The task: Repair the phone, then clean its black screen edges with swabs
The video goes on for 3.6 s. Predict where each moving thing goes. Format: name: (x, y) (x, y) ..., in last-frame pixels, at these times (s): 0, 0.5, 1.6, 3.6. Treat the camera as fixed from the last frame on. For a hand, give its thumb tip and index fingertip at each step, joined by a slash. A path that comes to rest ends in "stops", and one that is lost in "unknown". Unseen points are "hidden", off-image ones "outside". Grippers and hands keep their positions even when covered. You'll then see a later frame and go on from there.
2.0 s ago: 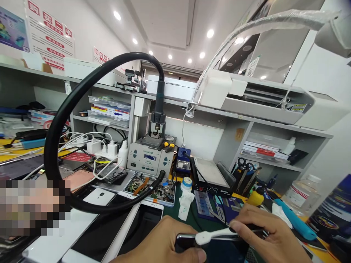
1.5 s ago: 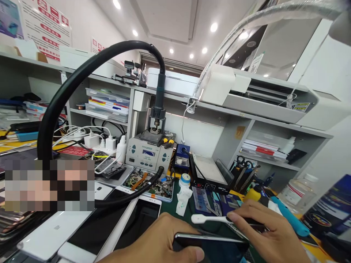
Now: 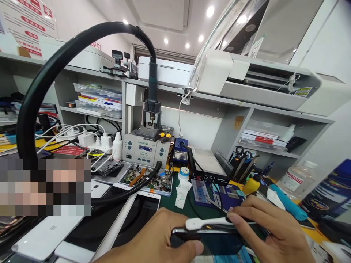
white toothbrush: (216, 221) (217, 223) (227, 220) (229, 218)
left hand: (214, 245)/(199, 262) (208, 250)/(190, 257) (202, 244)/(194, 257) (210, 240)/(201, 259)
right hand: (230, 216)/(230, 217) (233, 218)/(234, 218) (241, 213)/(241, 216) (252, 217)/(254, 219)

